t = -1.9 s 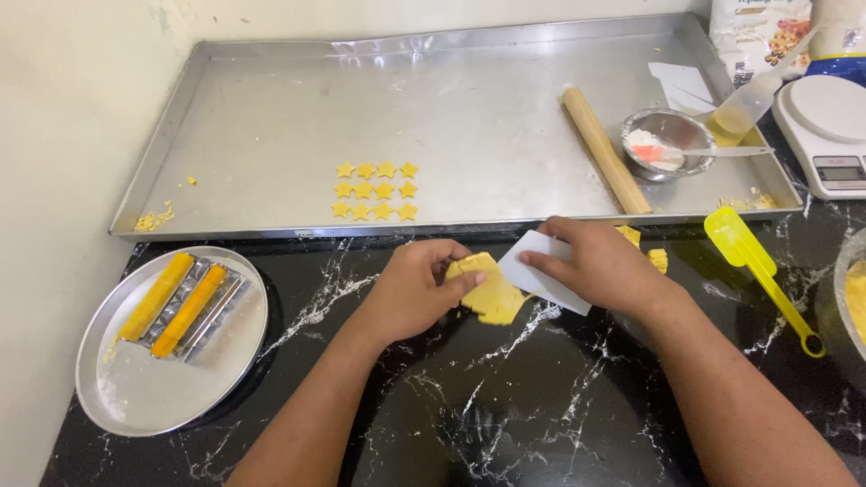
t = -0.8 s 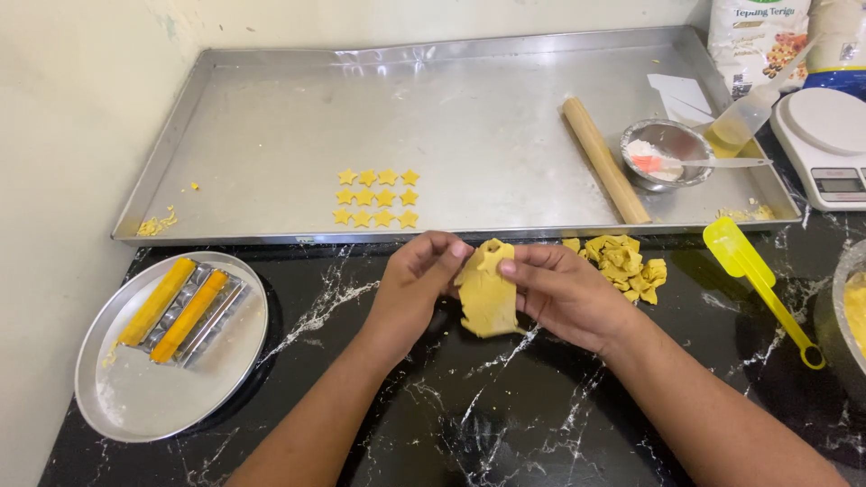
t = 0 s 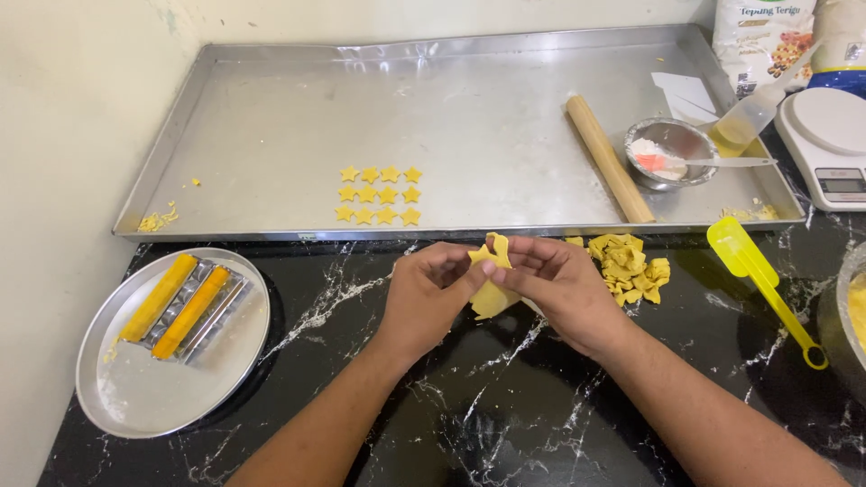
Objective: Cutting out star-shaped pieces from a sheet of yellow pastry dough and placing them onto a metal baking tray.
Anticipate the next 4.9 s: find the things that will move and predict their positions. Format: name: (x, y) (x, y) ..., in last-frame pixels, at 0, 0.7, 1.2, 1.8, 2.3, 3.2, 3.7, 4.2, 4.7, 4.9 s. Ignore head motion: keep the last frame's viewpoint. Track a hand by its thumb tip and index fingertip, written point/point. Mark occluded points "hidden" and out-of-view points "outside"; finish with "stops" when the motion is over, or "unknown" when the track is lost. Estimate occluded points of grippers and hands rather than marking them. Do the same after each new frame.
yellow pastry dough sheet: (492, 294) (502, 297) (499, 293) (528, 355) stops
white plastic dough scraper: hidden hidden hidden (526, 271) (549, 260) stops
star-shaped dough piece: (480, 256) (481, 258) (478, 253) (465, 249) (490, 262) (501, 261) (497, 264) (368, 154) stops
left hand: (488, 269)/(488, 263) (486, 264)/(496, 264) (482, 260)/(490, 256) (459, 251)/(465, 248) (477, 261)/(491, 262) (490, 274)/(494, 258) (487, 276)/(489, 261) (367, 153)/(365, 145) stops
right hand: (501, 274)/(487, 251) (507, 267)/(494, 249) (509, 270)/(499, 238) (507, 312)/(501, 288) (505, 282)/(504, 259) (512, 272)/(498, 266) (512, 277)/(500, 256) (536, 288)/(534, 269) (539, 302)/(538, 279) (538, 306)/(535, 282)

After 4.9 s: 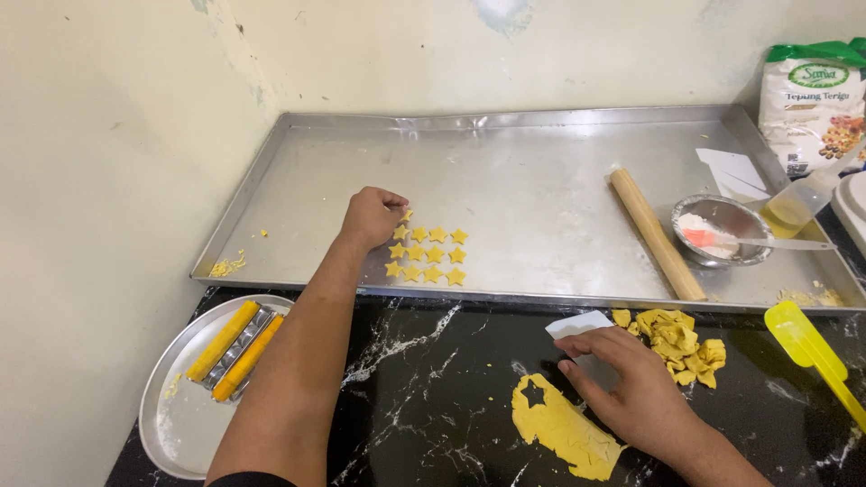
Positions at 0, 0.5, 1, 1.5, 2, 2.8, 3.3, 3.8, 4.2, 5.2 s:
yellow pastry dough sheet: (566, 429) (566, 429) (566, 429) (566, 429) (546, 418) (543, 369) (525, 379) (513, 385) stops
white plastic dough scraper: (582, 333) (582, 333) (582, 333) (582, 333) (582, 333) (582, 333) (578, 341) (560, 355) (560, 346) (536, 375)
left hand: (403, 210)/(405, 204) (407, 211)/(403, 202) (433, 221)/(427, 205) (530, 410)/(532, 363) (529, 381)/(527, 367) (523, 325)/(531, 330) (510, 342)/(504, 334) (490, 350)/(484, 336) (487, 352)/(481, 334) (487, 357)/(483, 338)
right hand: (567, 373)/(564, 347) (563, 371)/(563, 345) (571, 364)/(569, 340) (572, 346)/(567, 326) (561, 364)/(557, 338) (564, 339)/(544, 338) (572, 355)/(596, 305) (552, 378)/(583, 308) (563, 355)/(574, 345) (555, 384)/(563, 375)

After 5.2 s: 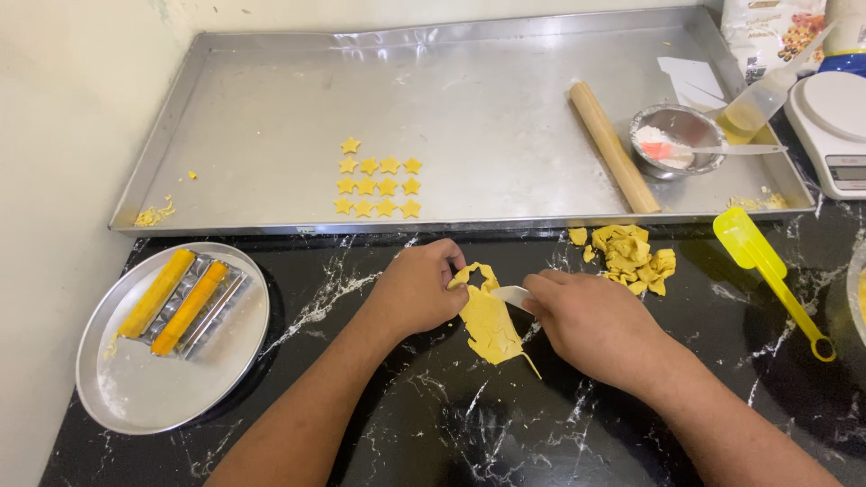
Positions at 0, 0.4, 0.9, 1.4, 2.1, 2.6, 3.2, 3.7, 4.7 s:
yellow pastry dough sheet: (490, 321) (490, 322) (495, 328) (491, 325) (499, 319) (510, 317) (510, 321) (511, 321) (516, 309)
white plastic dough scraper: (514, 298) (530, 294) (567, 282) stops
small yellow dough scrap: hidden hidden hidden hidden (477, 256) (474, 267) (472, 284) (470, 299) (447, 337)
left hand: (462, 290)/(457, 272) (462, 292)/(459, 267) (488, 293)/(491, 279) (486, 287)/(489, 278) (478, 265)/(477, 262) (471, 276)/(478, 259) (493, 291)/(495, 286) (485, 280)/(488, 277) (495, 287)/(495, 262)
right hand: (532, 311)/(540, 302) (544, 307)/(547, 279) (545, 302)/(587, 225) (485, 316)/(490, 290) (494, 308)/(492, 310) (506, 300)/(500, 301) (510, 301)/(501, 305) (511, 302)/(501, 305) (525, 297)/(512, 285)

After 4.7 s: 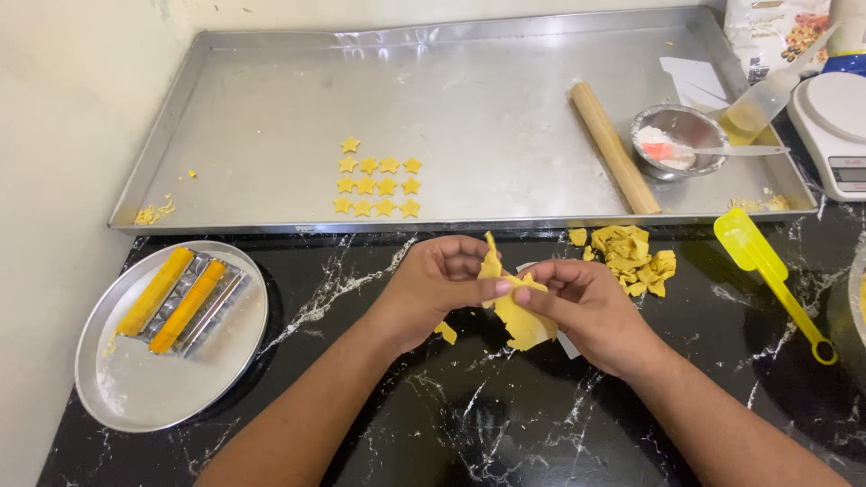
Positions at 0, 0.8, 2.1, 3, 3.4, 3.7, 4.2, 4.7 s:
yellow pastry dough sheet: (518, 308) (519, 303) (505, 292) (505, 297) (502, 301) (518, 283) (503, 262) (495, 262)
left hand: (497, 286)/(497, 261) (502, 269)/(490, 255) (502, 281)/(469, 208) (498, 284)/(474, 210) (497, 283)/(484, 223) (497, 271)/(485, 242) (507, 277)/(507, 262) (514, 285)/(505, 255)
right hand: (528, 296)/(515, 285) (533, 276)/(517, 275) (532, 279)/(524, 260) (539, 274)/(514, 269) (525, 295)/(508, 278) (548, 279)/(535, 258) (551, 279)/(544, 265) (536, 287)/(533, 271)

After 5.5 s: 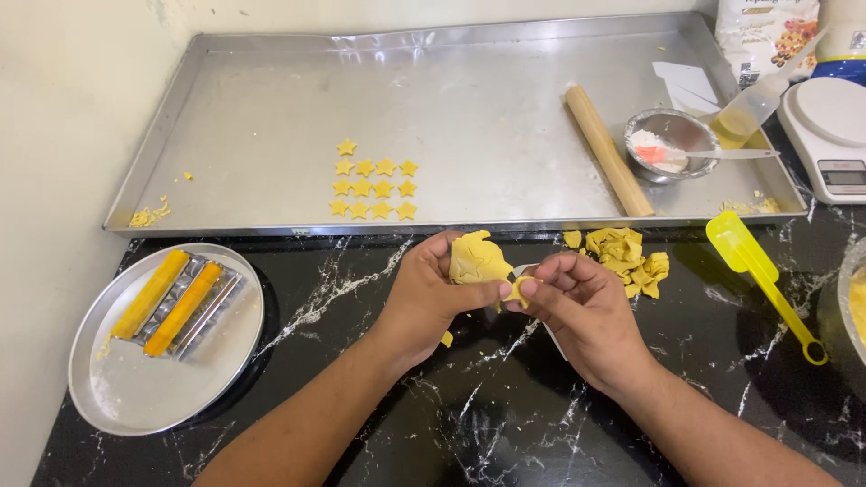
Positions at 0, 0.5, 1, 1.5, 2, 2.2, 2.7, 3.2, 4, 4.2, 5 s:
yellow pastry dough sheet: (478, 261) (460, 251) (412, 267) stops
white plastic dough scraper: (556, 340) (556, 340) (556, 340) (562, 296) (563, 273) (567, 275) (549, 293) (541, 298) (540, 297) (539, 296) (550, 293)
left hand: (501, 289)/(491, 255) (482, 272)/(471, 240) (500, 293)/(498, 265) (500, 284)/(501, 272) (505, 305)/(507, 288) (508, 314)/(512, 286) (494, 306)/(511, 288) (492, 309)/(509, 303) (490, 309)/(506, 303) (492, 309)/(507, 302) (500, 315)/(498, 305)
right hand: (534, 289)/(534, 281) (542, 281)/(542, 267) (536, 281)/(527, 261) (541, 321)/(568, 249) (567, 299)/(587, 261) (568, 291)/(589, 275) (564, 307)/(558, 284) (566, 316)/(553, 292) (569, 315)/(553, 289) (569, 315)/(551, 289) (563, 314)/(573, 293)

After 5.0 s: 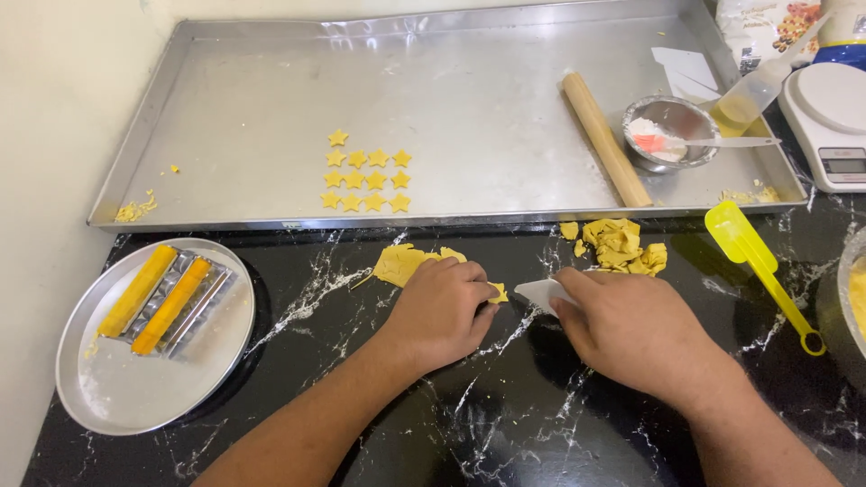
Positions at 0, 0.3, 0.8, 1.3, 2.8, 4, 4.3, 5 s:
white plastic dough scraper: (541, 294) (530, 295) (527, 297) (525, 295) (527, 300) (523, 297) (523, 301) (524, 308)
left hand: (492, 312)/(491, 302) (493, 313)/(491, 303) (493, 313)/(492, 302) (493, 313)/(492, 302) (491, 316)/(491, 294) (481, 311)/(503, 283) (480, 308)/(505, 284) (481, 309)/(501, 293)
right hand: (557, 310)/(566, 289) (544, 312)/(556, 295) (540, 312)/(552, 296) (541, 313)/(556, 299) (539, 315)/(557, 300) (550, 311)/(543, 288) (550, 313)/(544, 293) (563, 318)/(540, 294)

